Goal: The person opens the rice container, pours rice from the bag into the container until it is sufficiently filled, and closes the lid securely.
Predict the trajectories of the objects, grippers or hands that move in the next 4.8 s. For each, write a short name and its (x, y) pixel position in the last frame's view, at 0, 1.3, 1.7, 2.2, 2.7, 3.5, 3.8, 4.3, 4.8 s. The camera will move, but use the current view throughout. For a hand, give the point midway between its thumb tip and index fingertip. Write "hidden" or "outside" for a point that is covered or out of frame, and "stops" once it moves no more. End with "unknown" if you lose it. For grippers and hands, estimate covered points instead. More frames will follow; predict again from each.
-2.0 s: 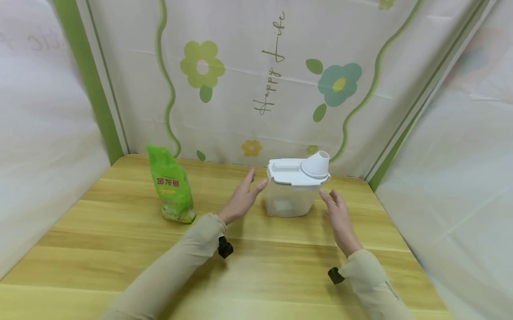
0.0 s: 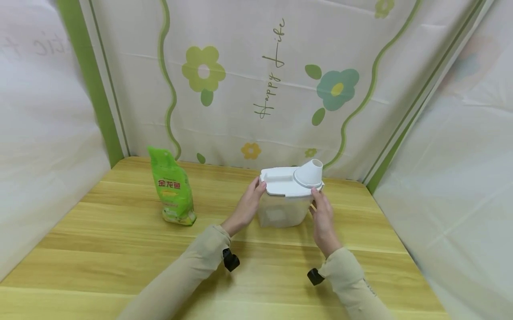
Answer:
clear rice container with white lid: (287, 196) (280, 210) (272, 212) (269, 212) (265, 212) stops
left hand: (262, 178) (256, 195) (250, 200) (247, 209) (243, 210) (242, 201) (244, 198) (244, 202) (243, 203)
right hand: (315, 188) (300, 203) (291, 202) (286, 203) (283, 202) (279, 204) stops

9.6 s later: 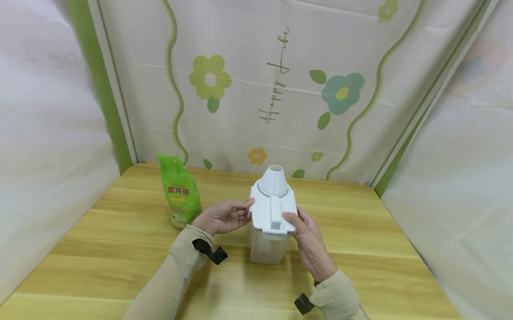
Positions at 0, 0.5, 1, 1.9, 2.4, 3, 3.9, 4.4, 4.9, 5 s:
left hand: (253, 203) (253, 203) (253, 205) (267, 217) (270, 224) stops
right hand: (285, 209) (285, 209) (286, 209) (294, 211) (297, 211) (295, 214) (290, 212) stops

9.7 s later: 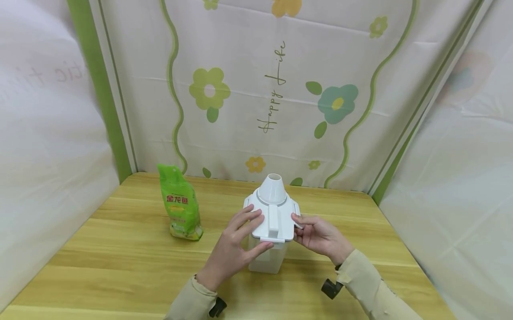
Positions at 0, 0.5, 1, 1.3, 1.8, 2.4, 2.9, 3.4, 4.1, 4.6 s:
left hand: (267, 234) (248, 197) (251, 183) (255, 184) (254, 184) (254, 184) (252, 185) (247, 187) (237, 197) (234, 211)
right hand: (291, 218) (290, 227) (282, 233) (282, 234) (282, 234) (282, 234) (284, 234) (294, 234) (305, 231) (310, 226)

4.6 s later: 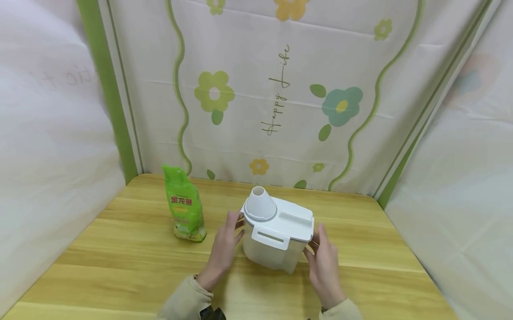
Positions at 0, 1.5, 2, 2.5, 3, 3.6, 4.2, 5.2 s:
left hand: (237, 212) (233, 223) (234, 223) (234, 224) (234, 224) (234, 223) (234, 223) (232, 215)
right hand: (313, 229) (310, 224) (310, 225) (310, 225) (310, 224) (310, 224) (310, 224) (314, 215)

